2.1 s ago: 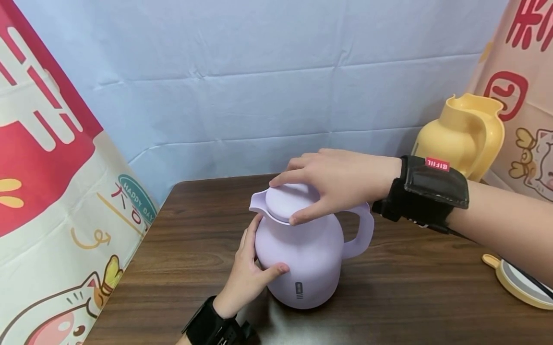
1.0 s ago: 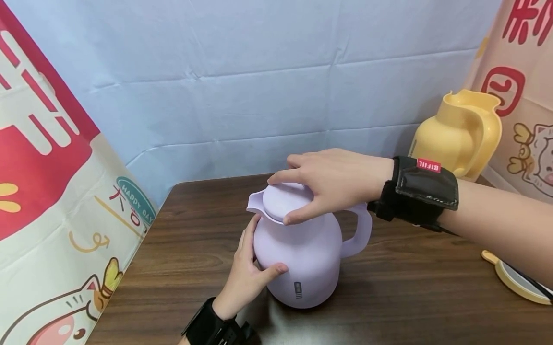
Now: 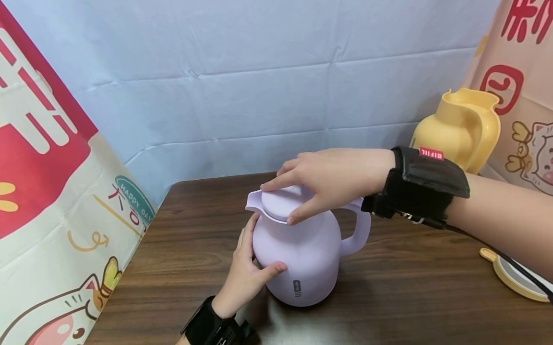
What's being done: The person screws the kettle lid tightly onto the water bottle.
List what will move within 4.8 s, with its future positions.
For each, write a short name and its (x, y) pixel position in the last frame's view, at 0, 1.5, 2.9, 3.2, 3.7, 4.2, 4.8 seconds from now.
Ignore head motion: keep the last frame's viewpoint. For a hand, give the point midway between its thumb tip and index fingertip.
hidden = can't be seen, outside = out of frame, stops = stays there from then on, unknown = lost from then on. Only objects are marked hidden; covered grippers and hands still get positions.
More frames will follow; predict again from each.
purple thermos jug: (297, 253) (299, 254) (296, 250) (296, 251) (296, 247) (295, 231) (294, 210)
purple jug lid: (286, 199) (288, 198) (291, 195) (290, 195) (291, 191) (290, 177) (289, 159)
left hand: (276, 235) (279, 237) (274, 258) (274, 260) (274, 255) (274, 239) (276, 219)
right hand: (283, 207) (297, 211) (357, 252) (349, 262) (338, 254) (335, 238) (331, 219)

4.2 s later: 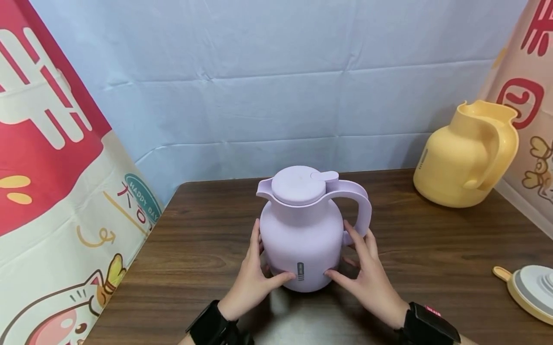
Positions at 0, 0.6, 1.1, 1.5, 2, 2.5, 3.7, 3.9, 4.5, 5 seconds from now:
purple thermos jug: (302, 238) (301, 217) (302, 204) (301, 194) (301, 187) (299, 181) (297, 171) stops
purple jug lid: (299, 183) (298, 164) (299, 153) (299, 144) (298, 139) (297, 134) (293, 125) stops
left hand: (280, 245) (282, 225) (284, 212) (286, 202) (288, 195) (291, 197) (289, 188) (289, 188) (288, 186) (295, 187)
right hand: (342, 247) (339, 227) (336, 215) (335, 207) (334, 200) (330, 198) (321, 194) (320, 193) (319, 193) (334, 193)

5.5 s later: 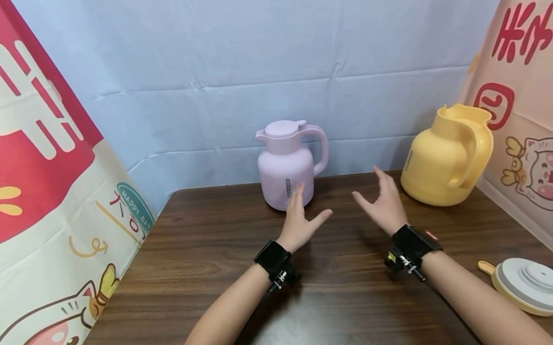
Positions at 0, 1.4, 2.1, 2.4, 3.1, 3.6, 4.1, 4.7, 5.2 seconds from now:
yellow thermos jug: (442, 160) (442, 160) (439, 166) (429, 174) (403, 193) (383, 207) (361, 224) (342, 240) (335, 245)
left hand: (321, 195) (393, 259) (380, 251) (370, 244) unknown
right hand: (370, 179) (467, 165) (470, 179) (467, 190) (452, 197) (435, 209) (414, 217) (396, 228) (387, 229)

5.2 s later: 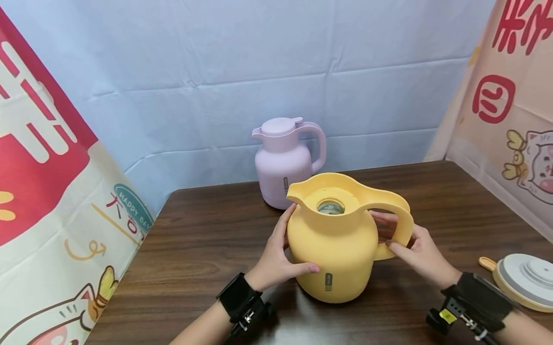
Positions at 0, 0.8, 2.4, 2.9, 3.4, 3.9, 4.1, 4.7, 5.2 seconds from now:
yellow thermos jug: (333, 244) (311, 256) (308, 260) stops
yellow and white jug lid: (527, 281) (527, 281) (527, 281) hidden hidden hidden (465, 223) (418, 184) (378, 169)
left hand: (310, 232) (290, 245) (287, 251) stops
right hand: (385, 227) (363, 236) unknown

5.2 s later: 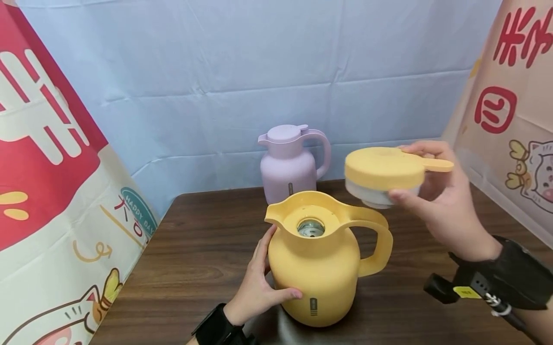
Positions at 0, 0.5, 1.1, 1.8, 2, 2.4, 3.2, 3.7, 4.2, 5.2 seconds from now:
yellow and white jug lid: (385, 174) (327, 195) (315, 203) (310, 204) stops
right hand: (401, 172) (339, 197) (327, 212) (325, 209) (325, 213) (329, 212) (327, 207) (324, 195) (328, 204) (326, 209)

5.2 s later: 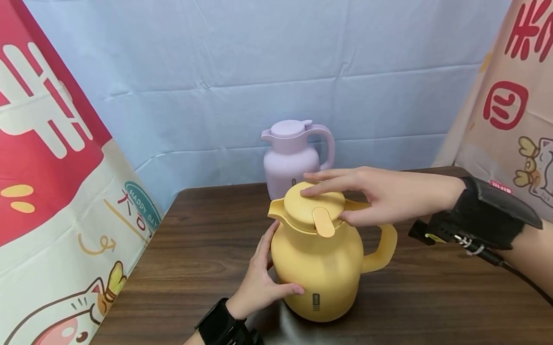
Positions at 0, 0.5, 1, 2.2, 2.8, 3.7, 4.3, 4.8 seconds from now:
right hand: (330, 206) (325, 209) (322, 210) (312, 213) (313, 212) (310, 213) (315, 212) (322, 211)

